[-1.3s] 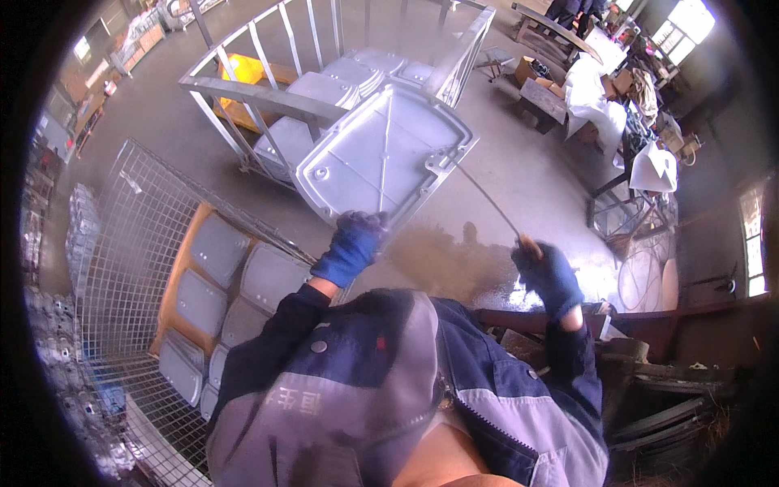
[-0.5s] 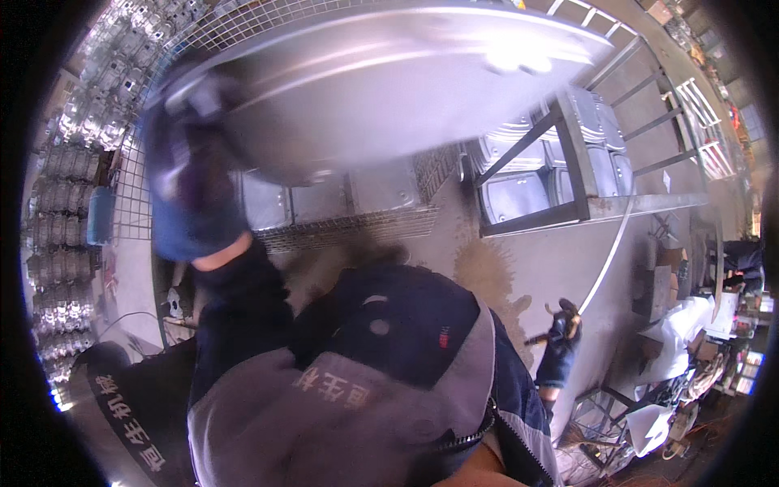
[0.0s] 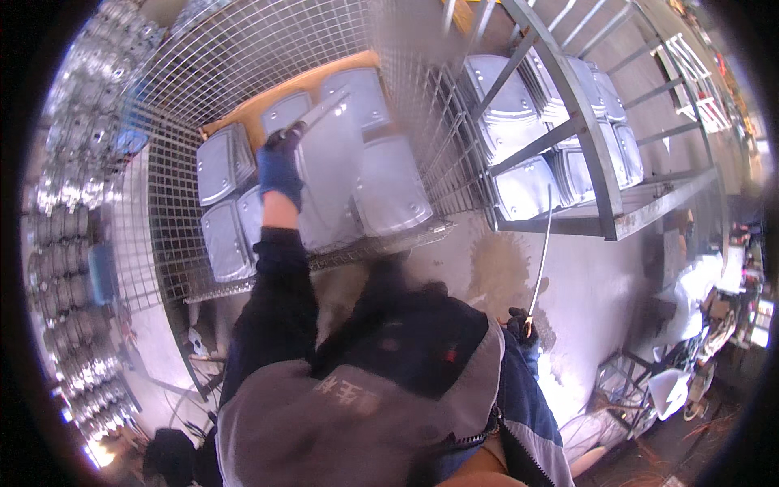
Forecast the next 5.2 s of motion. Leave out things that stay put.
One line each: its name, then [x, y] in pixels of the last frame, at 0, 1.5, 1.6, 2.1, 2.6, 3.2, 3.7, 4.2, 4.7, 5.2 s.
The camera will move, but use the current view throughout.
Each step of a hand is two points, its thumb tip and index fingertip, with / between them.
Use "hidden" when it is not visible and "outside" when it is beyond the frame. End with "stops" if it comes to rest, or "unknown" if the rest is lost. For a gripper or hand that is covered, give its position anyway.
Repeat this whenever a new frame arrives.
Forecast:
air blow gun with long nozzle: [529, 319] outside outside outside [347, 471] outside outside [574, 352] [658, 302] [660, 286]
gray cast metal cover plate: [329, 170] hidden hidden hidden hidden hidden hidden [453, 230] stops
gray cast metal cover plate: hidden outside outside outside outside outside [662, 311] [644, 158] [636, 145] [634, 141]
left hand: [302, 132]/[299, 129] [484, 287]/[487, 279] [521, 374]/[537, 370] outside outside outside [700, 288]/[691, 256] [625, 94]/[623, 86] [609, 73]/[609, 74] [605, 70]/[602, 65]
right hand: [510, 320]/[511, 312] outside outside outside [363, 465]/[358, 467] outside [471, 473]/[487, 475] [573, 362]/[573, 350] [639, 312]/[649, 288] [643, 304]/[644, 286]

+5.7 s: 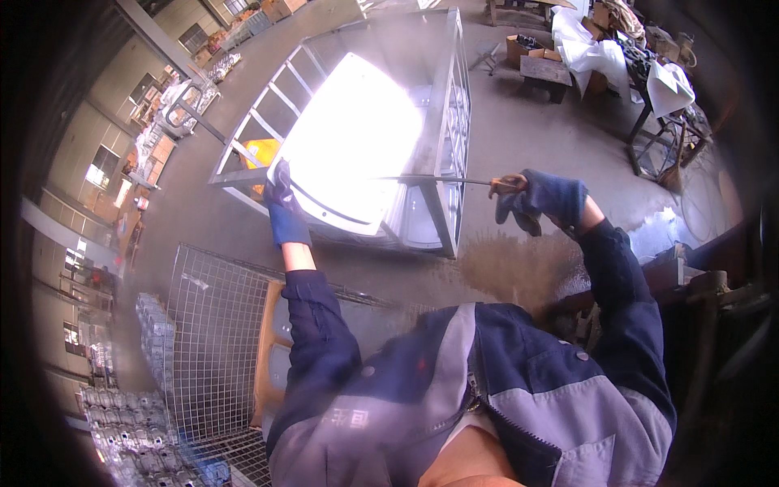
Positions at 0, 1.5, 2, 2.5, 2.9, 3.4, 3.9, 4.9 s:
air blow gun with long nozzle: [497, 184] [545, 218] [570, 171] [629, 257] [546, 246] [472, 266] [515, 287] [587, 373]
gray cast metal cover plate: [349, 144] [441, 189] [442, 185] [423, 131] [260, 219] [207, 400] [282, 354] [363, 344]
left hand: [281, 169]/[283, 159] [453, 257]/[452, 254] [450, 261]/[453, 252] [397, 187]/[381, 176] [202, 275]/[210, 256] [190, 438]/[191, 424] [271, 362]/[283, 355] [396, 327]/[397, 332]
right hand: [508, 196]/[492, 187] [553, 240]/[555, 223] [574, 192]/[579, 189] [623, 281]/[619, 275] [549, 261]/[548, 241] [473, 283]/[464, 283] [504, 316]/[502, 306] [565, 376]/[568, 362]

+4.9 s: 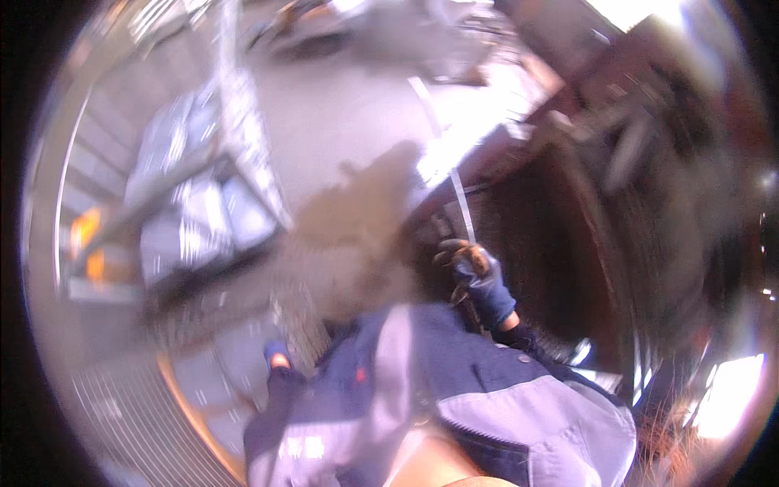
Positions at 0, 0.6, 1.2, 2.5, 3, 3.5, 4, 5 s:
air blow gun with long nozzle: [473, 248] [568, 309] [570, 344] [619, 341] [565, 229] [353, 153] [249, 88] [284, 103]
gray cast metal cover plate: hidden [636, 156] [632, 160] [614, 216] [341, 136] [144, 169] [140, 176] [142, 169]
left hand: [280, 327]/[284, 331] [563, 157]/[564, 141] [643, 138]/[645, 111] [609, 150]/[614, 159] [236, 94]/[241, 51] [103, 203]/[102, 194] [99, 232]/[100, 221] [94, 237]/[92, 231]
right hand: [455, 263]/[448, 249] [550, 308]/[559, 296] [555, 335]/[564, 331] [605, 336]/[606, 323] [545, 248]/[540, 222] [352, 186]/[347, 175] [259, 109]/[258, 110] [281, 114]/[296, 124]

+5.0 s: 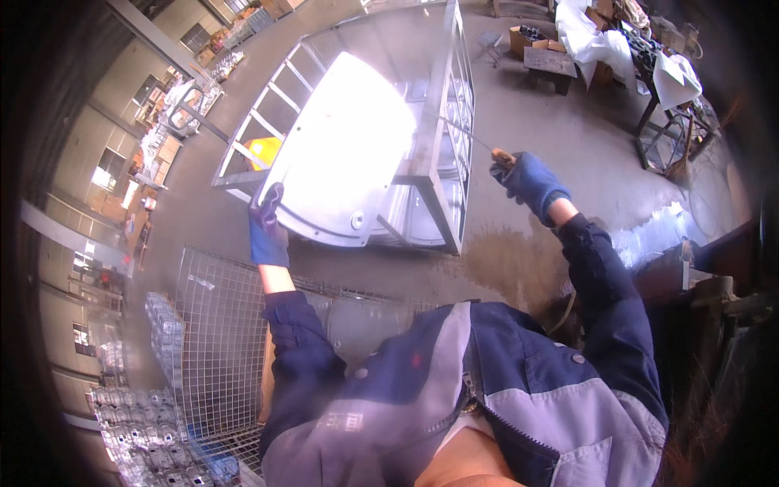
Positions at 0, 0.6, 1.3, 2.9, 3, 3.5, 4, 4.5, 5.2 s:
air blow gun with long nozzle: [497, 153] [528, 184] [478, 215] [574, 217] [566, 218] [489, 267] [526, 311] [555, 355] outside
gray cast metal cover plate: [341, 152] [345, 150] [417, 176] [317, 207] [304, 240] [269, 374] [361, 335] [379, 321] [379, 321]
left hand: [272, 187]/[273, 178] [280, 174]/[281, 162] [434, 240]/[435, 225] [243, 266]/[229, 240] [220, 304]/[205, 274] [233, 410]/[231, 400] [371, 362]/[373, 364] [402, 355]/[398, 356] [695, 407]/[717, 397]
right hand: [490, 165]/[501, 178] [523, 207]/[527, 201] [480, 229]/[493, 237] [564, 235]/[558, 233] [556, 238]/[549, 236] [488, 283]/[484, 281] [514, 325]/[515, 322] [538, 370]/[539, 355] outside

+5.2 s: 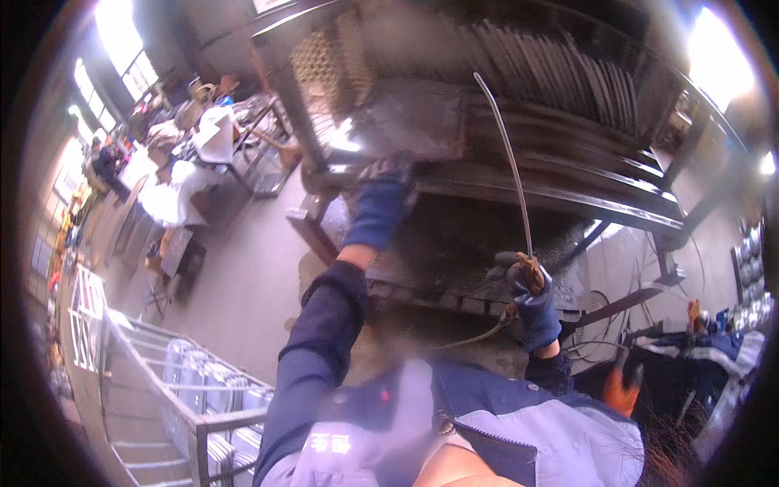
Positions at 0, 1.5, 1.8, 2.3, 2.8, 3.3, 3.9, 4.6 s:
air blow gun with long nozzle: [531, 259] [269, 286] [200, 352] [151, 361] [195, 361] [186, 359] [178, 363] [209, 344]
gray cast metal cover plate: [408, 122] [143, 417] [158, 442] [162, 445] [159, 439] [156, 440] [157, 443] [199, 436]
left hand: [412, 184]/[404, 153] [121, 451]/[117, 440] outside/[161, 482] outside outside/[161, 486] [154, 482]/[159, 479] [157, 484]/[159, 481] [243, 426]/[235, 426]
right hand: [505, 286]/[506, 261] [278, 311]/[270, 307] [216, 359]/[212, 355] [160, 368]/[166, 364] [217, 378]/[211, 378] [196, 363]/[194, 365] [185, 372]/[197, 364] [208, 342]/[214, 344]

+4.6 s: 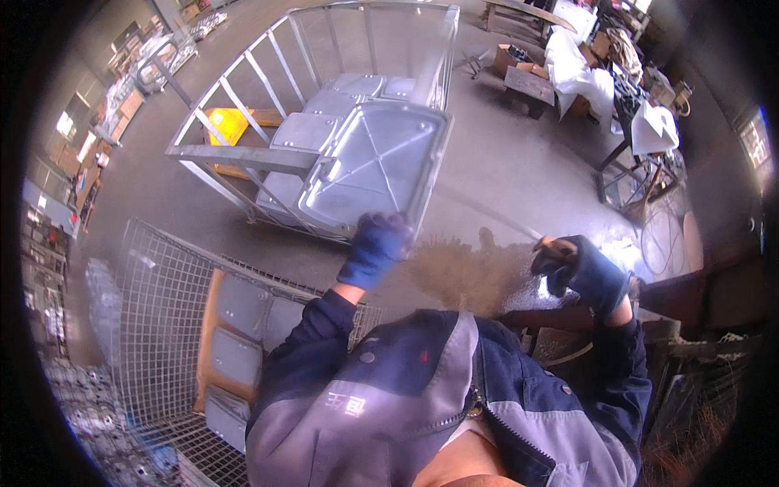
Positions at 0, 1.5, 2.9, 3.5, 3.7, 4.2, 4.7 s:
air blow gun with long nozzle: [544, 242] [514, 182] [460, 311] [496, 350] [497, 381] [522, 445] [528, 435]
gray cast metal cover plate: [375, 170] [378, 168] [255, 350] [303, 328] [305, 326] [283, 319] [303, 328]
left hand: [407, 241]/[404, 227] [404, 222]/[399, 217] [214, 351]/[221, 355] [316, 360]/[333, 363] [313, 345]/[327, 352] [312, 321]/[324, 328] [313, 353]/[321, 354]
right hand: [549, 246]/[543, 247] [508, 197]/[521, 217] [454, 323]/[455, 322] [476, 375]/[481, 351] [479, 395]/[487, 376] [504, 442]/[505, 437] [501, 439]/[508, 424]

